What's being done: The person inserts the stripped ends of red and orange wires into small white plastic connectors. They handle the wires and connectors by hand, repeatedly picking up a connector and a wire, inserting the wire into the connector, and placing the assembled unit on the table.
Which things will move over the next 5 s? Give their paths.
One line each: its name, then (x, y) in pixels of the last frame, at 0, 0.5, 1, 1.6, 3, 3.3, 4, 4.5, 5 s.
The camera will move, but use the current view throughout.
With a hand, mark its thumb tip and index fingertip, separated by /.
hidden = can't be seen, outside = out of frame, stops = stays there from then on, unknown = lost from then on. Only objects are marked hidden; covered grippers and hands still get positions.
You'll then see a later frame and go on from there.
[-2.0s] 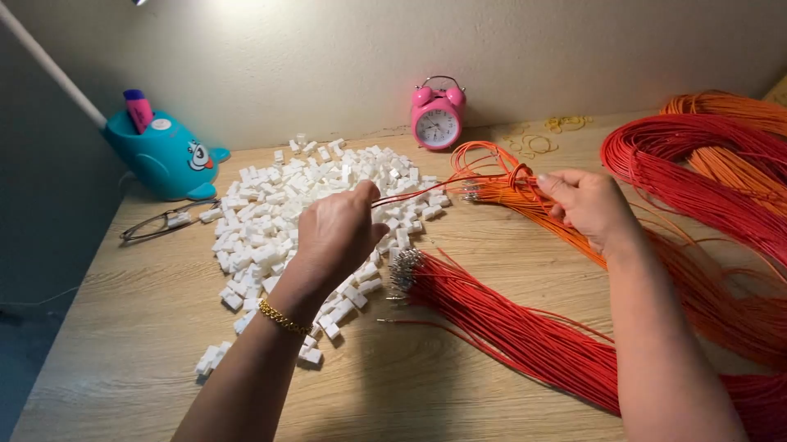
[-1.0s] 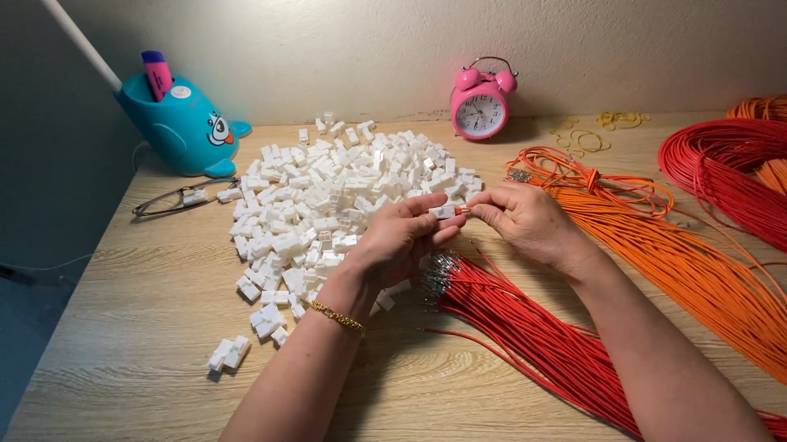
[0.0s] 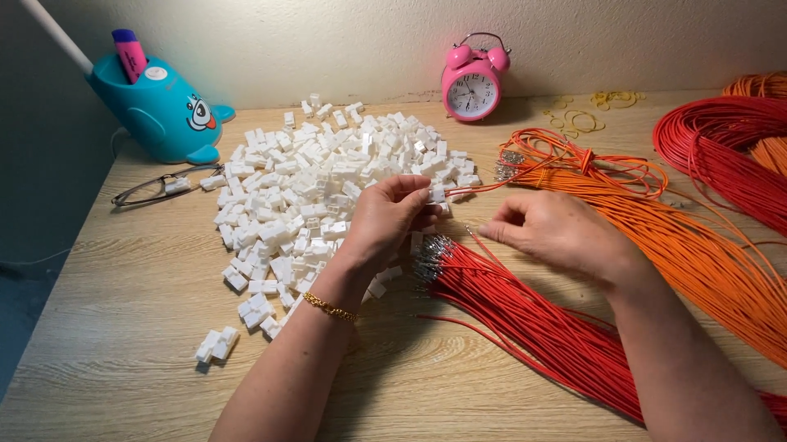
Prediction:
white connector with knotted orange and red wires: (437, 194) (436, 192) (467, 170) (489, 158) (468, 177) (466, 179) (466, 175) (465, 180) (462, 195)
small white connector: hidden hidden hidden hidden (451, 193) (454, 198) (464, 195) (458, 195) (462, 207)
single red wire: (488, 250) (487, 223) (485, 169) (513, 156) (501, 168) (498, 170) (489, 178) stops
left hand: (428, 192)/(429, 181) (425, 191)/(428, 184) (463, 159)/(459, 147) (454, 185)/(457, 189) (467, 211)/(461, 181) (462, 212)/(449, 164) (473, 208)/(459, 171) (459, 193)/(452, 174) (463, 194)/(459, 181)
right hand: (481, 227)/(494, 236) (484, 221)/(480, 240) (483, 172)/(485, 172) (507, 166)/(505, 173) (488, 181)/(487, 188) (486, 183)/(485, 190) (473, 193)/(470, 193) (483, 187)/(476, 197) (485, 199)/(483, 208)

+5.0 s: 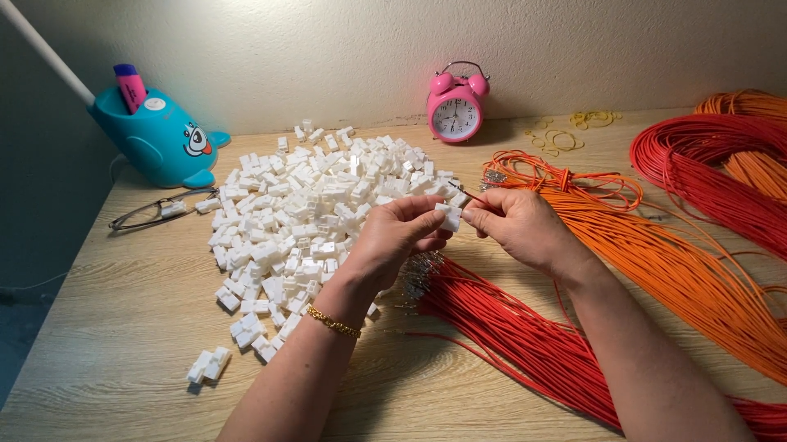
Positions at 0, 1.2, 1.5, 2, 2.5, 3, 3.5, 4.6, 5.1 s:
white connector with knotted orange and red wires: (448, 212) (429, 196) (429, 196) (432, 196) (433, 198) (435, 200) (435, 201) (437, 195) (439, 196)
small white connector: (448, 223) (431, 208) (431, 208) (433, 208) (435, 209) stops
single red wire: (476, 199) (477, 209) (477, 211) (473, 208) (469, 211) stops
left hand: (448, 211)/(445, 199) (422, 196)/(421, 193) (422, 196)/(421, 194) (423, 197)/(422, 196) (426, 198)/(426, 197) stops

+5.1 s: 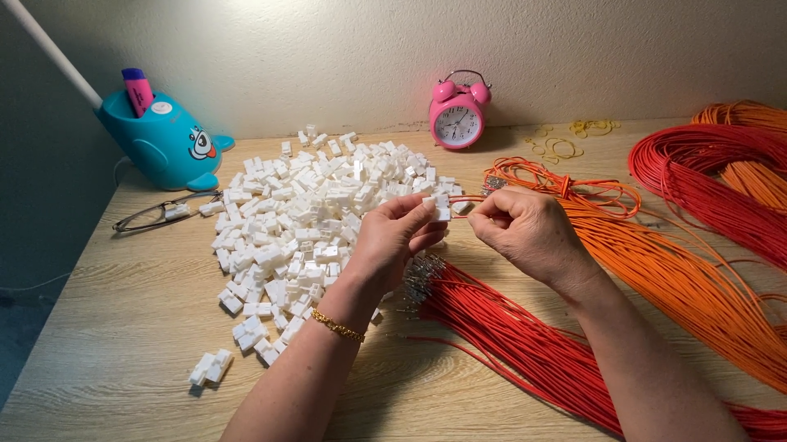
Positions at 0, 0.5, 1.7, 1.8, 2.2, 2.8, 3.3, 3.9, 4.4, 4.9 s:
right hand: (476, 221)/(475, 223) (476, 222)/(475, 221) (473, 225)/(476, 226) (472, 226)/(477, 227) (472, 225)/(474, 226) (471, 226)/(472, 226) (471, 215)/(473, 205) (476, 210)/(489, 222) (485, 204)/(483, 214) (486, 209)/(486, 207)

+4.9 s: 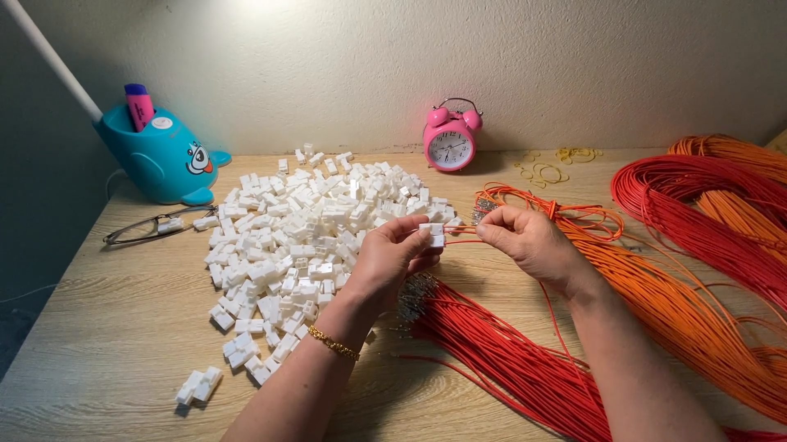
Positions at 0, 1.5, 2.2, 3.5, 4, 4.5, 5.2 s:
white connector with knotted orange and red wires: (433, 230) (433, 233) (431, 230) (444, 201) (424, 196) stops
small white connector: (434, 241) (436, 244) (433, 242) (430, 241) (433, 238) (434, 264) outside
single red wire: (473, 242) (474, 245) (500, 249) (496, 250) (488, 247) (509, 282) (457, 441)
left hand: (429, 230)/(427, 221) (432, 233)/(429, 221) (429, 233)/(426, 219) (428, 230)/(421, 216) (429, 225)/(424, 210) (427, 251)/(423, 227) outside
right hand: (478, 230)/(478, 228) (482, 238)/(483, 239) (537, 205)/(538, 199) (495, 204)/(491, 207) (482, 215)/(476, 205) (520, 293)/(508, 292) (531, 411)/(509, 400)

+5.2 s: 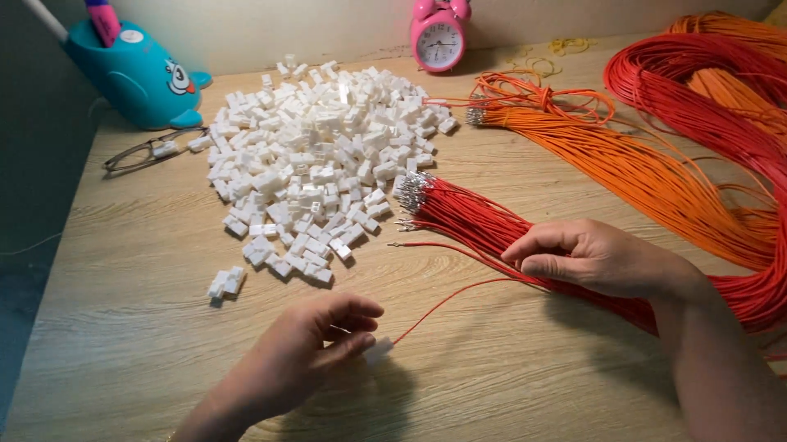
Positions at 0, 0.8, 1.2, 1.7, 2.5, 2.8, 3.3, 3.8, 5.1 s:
small white connector: (378, 351) (405, 307) stops
single red wire: (461, 290) (446, 228) stops
bundle of red wires with metal tips: (516, 243) (503, 196) (514, 159) (536, 144) stops
small white connector: hidden hidden hidden hidden hidden hidden hidden (400, 133) (408, 152)
single red wire: (445, 246) hidden hidden (430, 166) (443, 162) (442, 157) (444, 148) (462, 122) (450, 155)
left hand: (370, 337)/(380, 314) (403, 233)/(400, 239) (398, 221)/(397, 227) (391, 174)/(387, 164) (390, 179)/(392, 170) (395, 180)/(394, 181) (400, 173)/(390, 170) (398, 144)/(399, 121) (399, 138)/(397, 146)
right hand: (525, 268)/(505, 265) (454, 213)/(452, 174) (459, 169)/(458, 135) (432, 171)/(430, 164) (441, 159)/(444, 158) (444, 152)/(444, 151) (443, 142)/(446, 141) (466, 127)/(463, 125) (450, 152)/(451, 156)

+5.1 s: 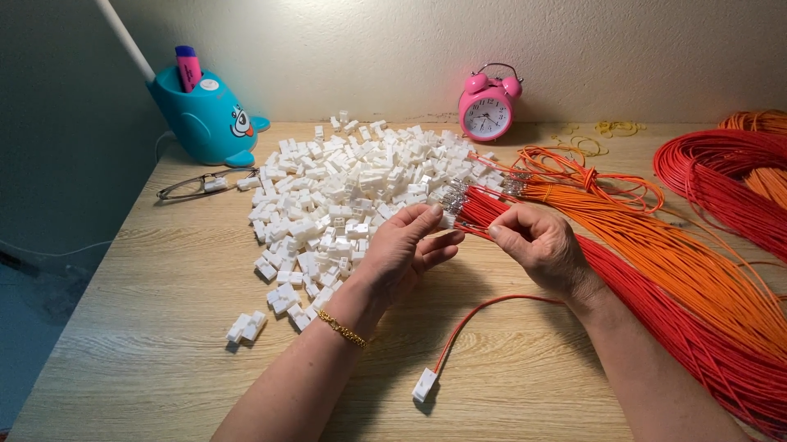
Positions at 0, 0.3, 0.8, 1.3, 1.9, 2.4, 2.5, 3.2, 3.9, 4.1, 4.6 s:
small white connector: (446, 220) (447, 219) (450, 224) (448, 220) (451, 224) (464, 232) (463, 233) (466, 225) (444, 208) stops
left hand: (439, 206)/(436, 212) (438, 203)/(436, 213) (441, 209)/(441, 208) (454, 225)/(454, 201) (443, 225)/(451, 206) (459, 232)/(468, 209) (460, 233)/(470, 216) (464, 230)/(478, 229) (441, 207)/(445, 200) (444, 211)/(446, 197) (440, 209)/(435, 203)
right hand: (490, 226)/(490, 230) (492, 229)/(494, 235) (497, 227)/(496, 229) (497, 223)/(498, 220) (491, 233)/(492, 228) (486, 229)/(485, 225) (487, 228)/(487, 224) (472, 230)/(477, 229) (485, 227)/(489, 224) stops

